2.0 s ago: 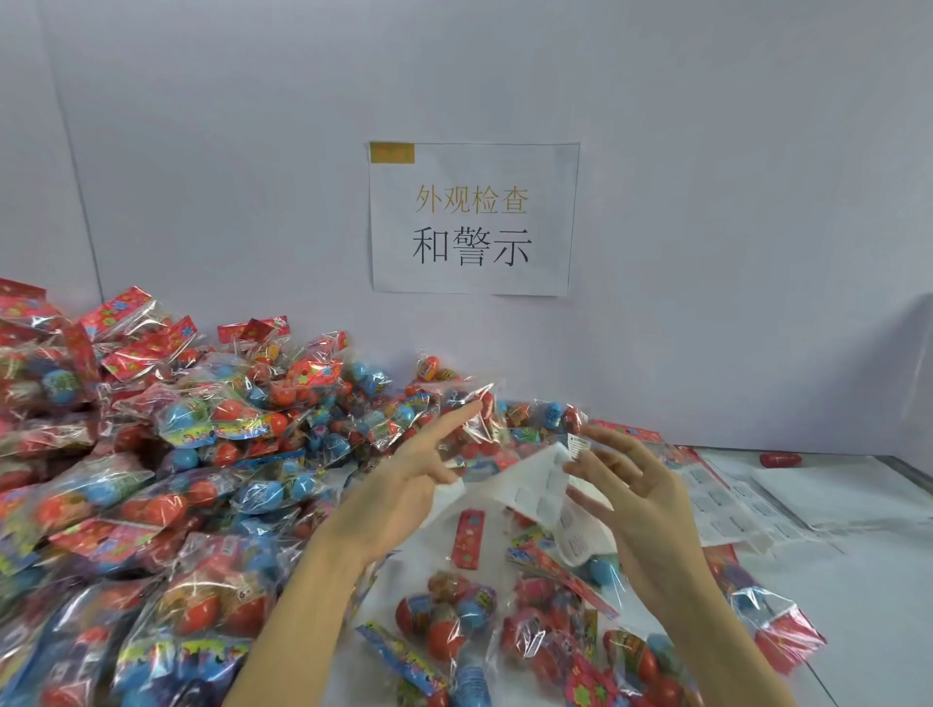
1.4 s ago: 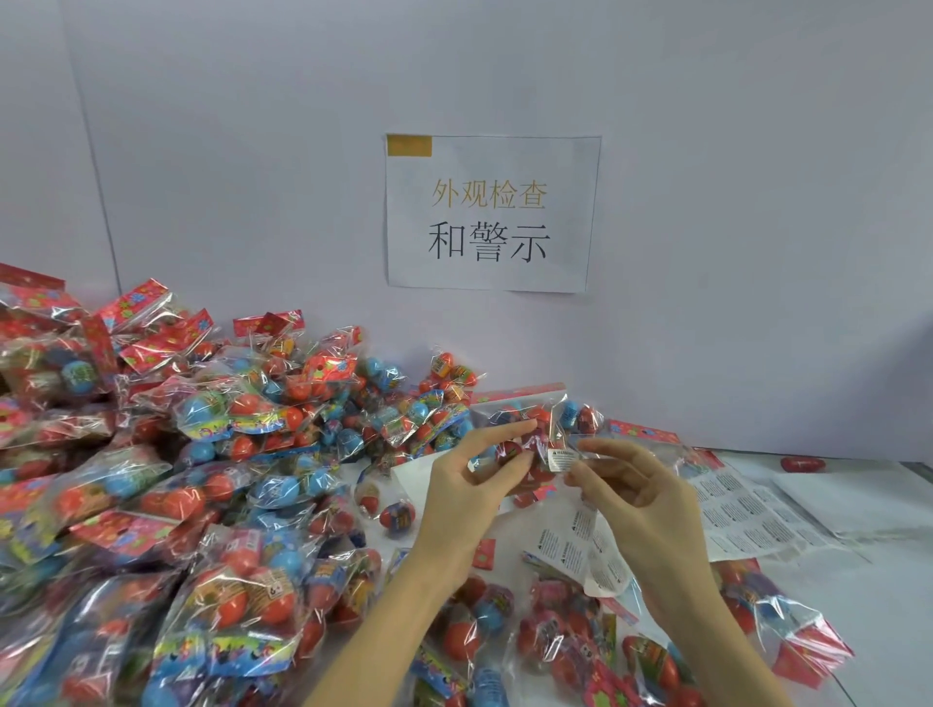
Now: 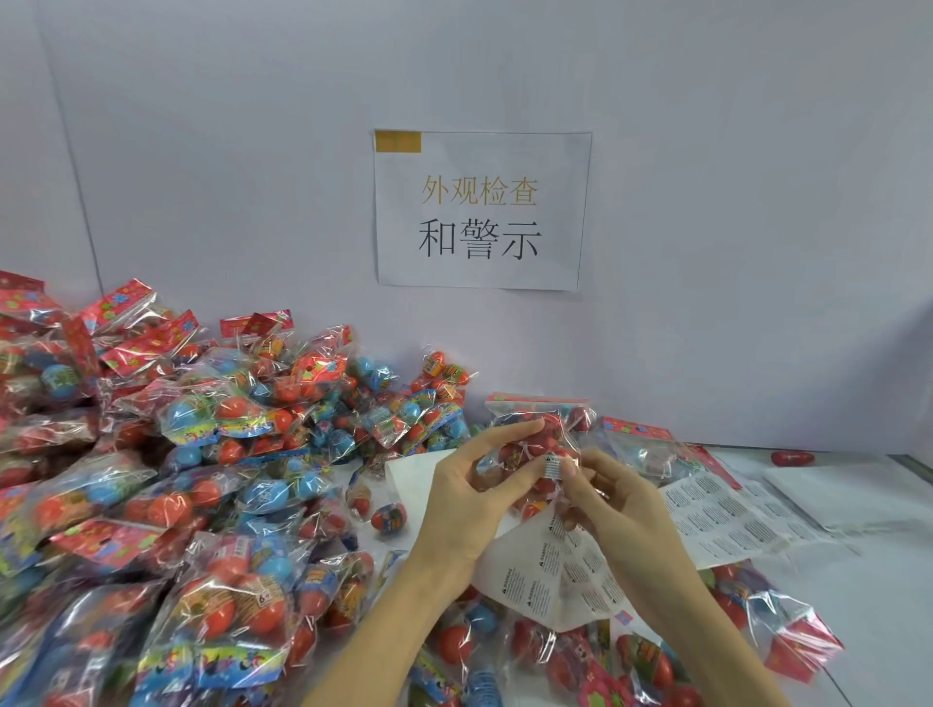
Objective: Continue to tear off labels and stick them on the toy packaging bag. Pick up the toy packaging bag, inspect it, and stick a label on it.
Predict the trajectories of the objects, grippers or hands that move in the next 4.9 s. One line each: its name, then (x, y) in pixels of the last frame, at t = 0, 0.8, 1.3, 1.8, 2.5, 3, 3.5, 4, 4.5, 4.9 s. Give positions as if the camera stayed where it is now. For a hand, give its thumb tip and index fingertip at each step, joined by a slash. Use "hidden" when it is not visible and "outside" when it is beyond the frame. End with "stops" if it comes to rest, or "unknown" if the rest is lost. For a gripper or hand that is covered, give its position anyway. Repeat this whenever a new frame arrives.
toy egg bag with red header: (532, 455) (538, 476) (573, 435) hidden hidden hidden hidden hidden hidden hidden
toy egg bag with blue header: hidden hidden hidden (398, 440) (398, 456) (435, 438) (521, 482) (530, 485) (538, 455) (517, 462)
left hand: (544, 458)/(538, 417) (514, 421)/(502, 398) (444, 410)/(466, 419) (420, 477)/(390, 456) (427, 469)/(417, 479) (435, 432)/(425, 419) (533, 461)/(518, 445) (496, 429)/(488, 485) (437, 409)/(494, 452) (501, 445)/(496, 433)
right hand: (568, 460)/(547, 462) (556, 469)/(544, 481) (630, 438)/(591, 445) (708, 426)/(705, 435) (627, 448)/(592, 448) (588, 463)/(551, 472) (581, 444)/(542, 458) (582, 450)/(547, 455) (554, 476)/(546, 431) (585, 450)/(584, 410)

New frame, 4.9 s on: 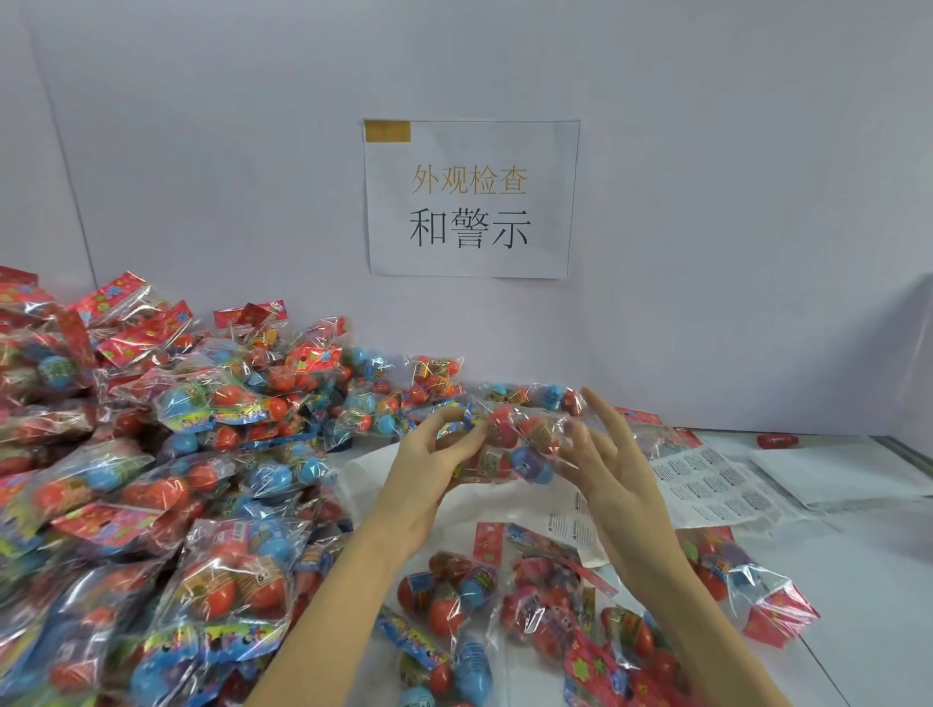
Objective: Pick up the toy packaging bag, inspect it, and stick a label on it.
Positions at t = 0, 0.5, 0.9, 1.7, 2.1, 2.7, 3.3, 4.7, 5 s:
toy egg bag with blue header: (506, 445) (501, 450) (510, 462) (507, 480) (511, 465) (504, 449) (501, 451) (498, 446) (520, 428)
left hand: (490, 429)/(486, 418) (466, 403)/(454, 437) (482, 416)/(481, 424) (483, 409)/(497, 423) (489, 412)/(494, 409) (486, 415)/(484, 420) (461, 403)/(465, 436) (503, 413)/(506, 423) (494, 444)/(517, 428)
right hand: (570, 431)/(571, 393) (586, 433)/(558, 442) (561, 436)/(540, 446) (526, 462)/(513, 448) (549, 446)/(533, 488) (528, 460)/(527, 431) (520, 468)/(516, 486) (531, 472)/(529, 412) (539, 464)/(529, 434)

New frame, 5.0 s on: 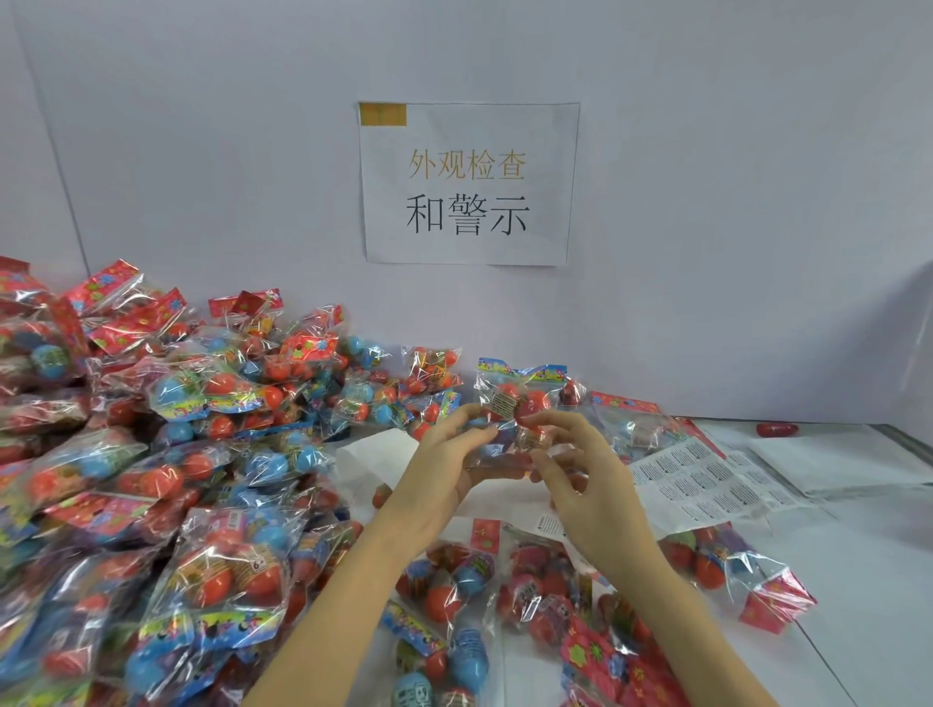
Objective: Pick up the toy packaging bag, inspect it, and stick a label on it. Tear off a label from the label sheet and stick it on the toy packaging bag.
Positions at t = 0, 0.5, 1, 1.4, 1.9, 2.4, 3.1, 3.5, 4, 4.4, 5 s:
toy egg bag with blue header: (518, 415) (519, 409) (503, 409) (466, 407) (506, 406) (508, 420) (498, 425) (500, 426) (464, 406) (455, 389) (503, 394)
white label sheet: (499, 503) (499, 503) (499, 503) (499, 503) (546, 480) (540, 465) (537, 476) (539, 486) (559, 468) (539, 488) (539, 488)
small white label sticker: hidden hidden hidden hidden hidden hidden hidden (517, 455) (551, 423) (567, 414) (537, 429)
left hand: (491, 432)/(515, 416) (495, 441)/(514, 406) (515, 420)/(486, 366) (503, 418)/(462, 376) (504, 467)/(541, 422) (502, 458)/(510, 438) (494, 455)/(515, 445) (514, 449)/(535, 465) (492, 446)/(505, 409) (476, 398)/(477, 376) (533, 438)/(526, 393)
right hand: (537, 452)/(527, 422) (532, 448)/(526, 423) (529, 452)/(502, 420) (552, 471)/(526, 421) (561, 457)/(552, 437) (526, 450)/(550, 418) (515, 472)/(519, 448) (525, 459)/(527, 443) (564, 425)/(562, 417) (578, 422)/(567, 397) (552, 427)/(562, 399)

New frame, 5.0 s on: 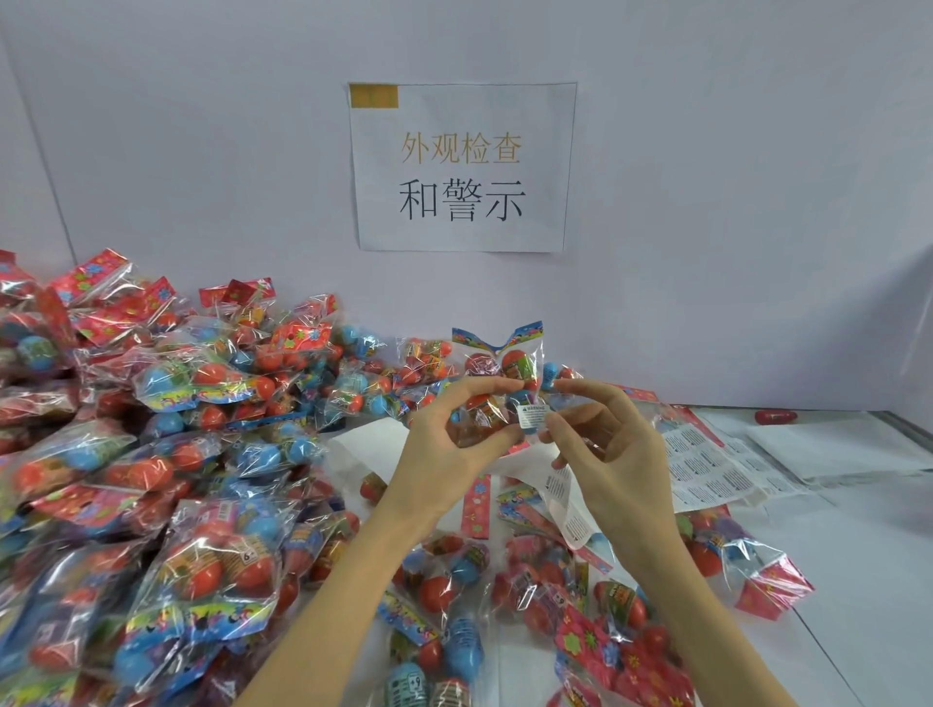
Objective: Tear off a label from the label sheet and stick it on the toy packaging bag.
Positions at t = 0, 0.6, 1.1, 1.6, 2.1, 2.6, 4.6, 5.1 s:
toy egg bag with blue header: (497, 382) (502, 382) (502, 387) (513, 396) (503, 412) (481, 405) hidden hidden
small white label sticker: (532, 417) (530, 419) (530, 418) (530, 426) (534, 434) (515, 425) hidden hidden
left hand: (528, 426)/(521, 380) (527, 423)/(520, 386) (519, 422)/(518, 383) (522, 411)/(470, 330) (490, 382)/(495, 392) (443, 370)/(460, 382) unknown
right hand: (547, 416)/(558, 387) (545, 417)/(554, 395) (584, 397)/(565, 395) (564, 412)/(531, 421) (555, 417)/(537, 414) (538, 422)/(521, 426) unknown

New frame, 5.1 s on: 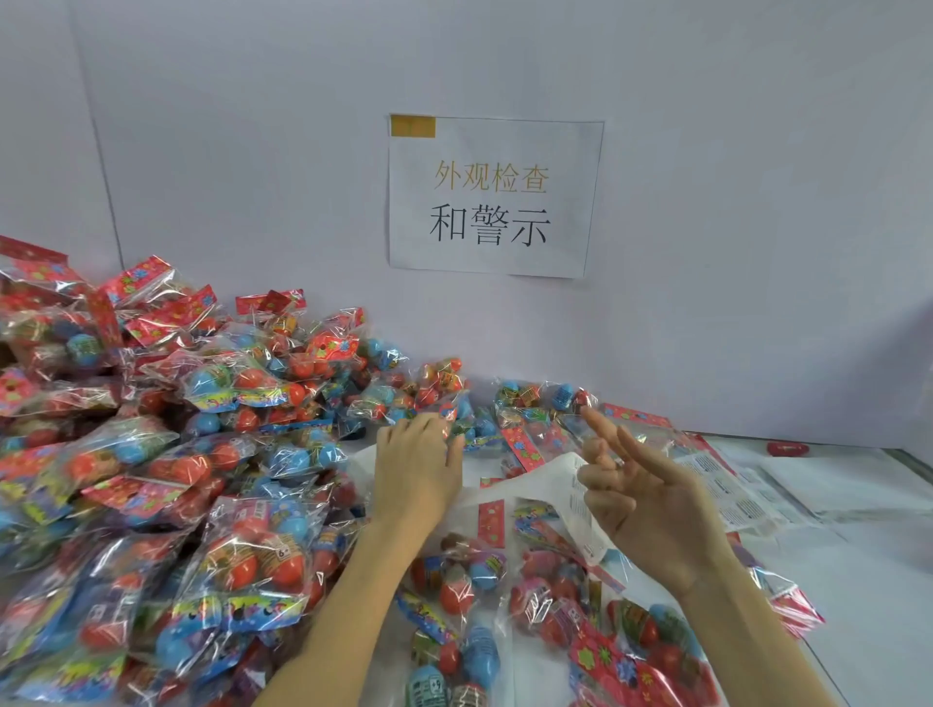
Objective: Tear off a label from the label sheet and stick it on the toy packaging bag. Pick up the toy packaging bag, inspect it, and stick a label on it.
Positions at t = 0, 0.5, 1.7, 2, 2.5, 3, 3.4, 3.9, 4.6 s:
toy egg bag with blue header: (452, 423) (499, 464) (512, 443) (514, 438) (502, 446) (518, 459) (504, 441) (504, 446) (515, 458)
left hand: (461, 428)/(448, 418) (503, 415)/(501, 404) (481, 397)/(499, 412) (482, 395)/(500, 404) (484, 399)/(498, 406) (501, 407)/(504, 418) (487, 400)/(486, 395) (488, 406)/(489, 407) (502, 413)/(509, 413)
right hand: (617, 441)/(573, 411) (576, 452)/(545, 433) (564, 442)/(528, 458) (516, 486)/(517, 468) (511, 487)/(507, 489) (570, 439)/(545, 498) (536, 490)/(504, 466) (582, 438)/(552, 441) (571, 434)/(547, 433)

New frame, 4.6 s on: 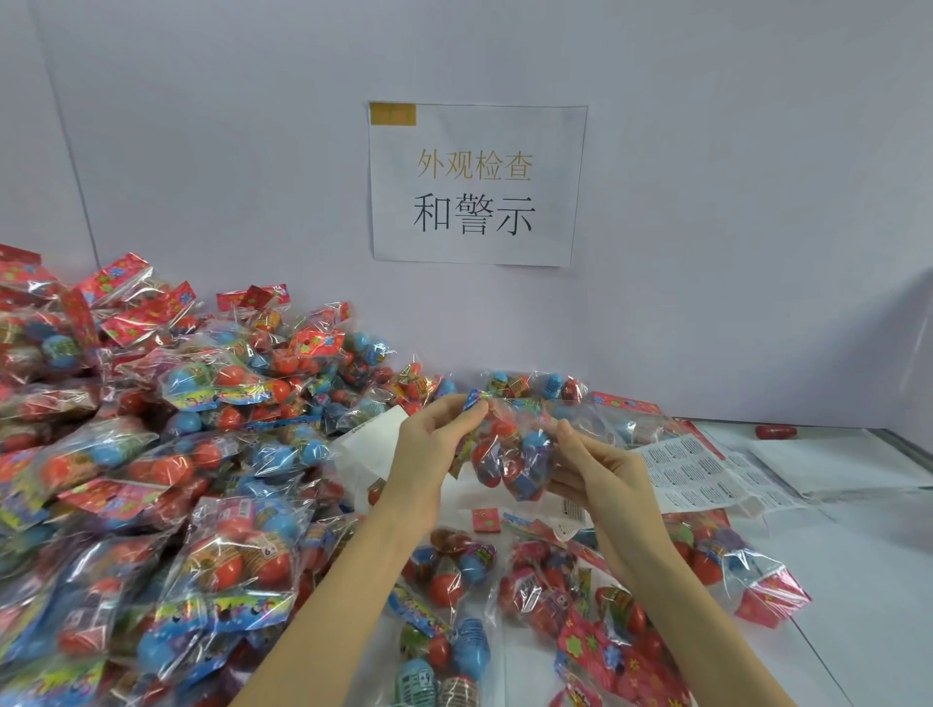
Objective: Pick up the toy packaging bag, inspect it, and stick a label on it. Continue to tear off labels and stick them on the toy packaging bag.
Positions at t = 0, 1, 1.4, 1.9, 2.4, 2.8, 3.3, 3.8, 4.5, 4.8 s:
toy egg bag with blue header: (504, 449) (510, 451) (512, 428) (502, 418) (454, 400) (513, 431) (505, 415) stops
white label sheet: (478, 499) (478, 499) (478, 499) (478, 499) (478, 499) (524, 493) (519, 475) (512, 486) stops
left hand: (489, 403)/(496, 403) (502, 399)/(498, 399) (515, 411)/(517, 400) (511, 411)/(477, 370) (456, 408)/(490, 418) (569, 532)/(548, 450) (514, 479)/(521, 437) (515, 458)/(528, 418) (518, 464)/(516, 441) (521, 459)/(524, 441)
right hand: (558, 422)/(534, 423) (549, 440)/(534, 442) (555, 427)/(538, 426) (546, 431)/(551, 400) (534, 483)/(538, 437) (542, 454)/(552, 438) (563, 438)/(537, 437) (535, 453)/(539, 433) (538, 450)/(546, 439) (537, 452)/(533, 440)

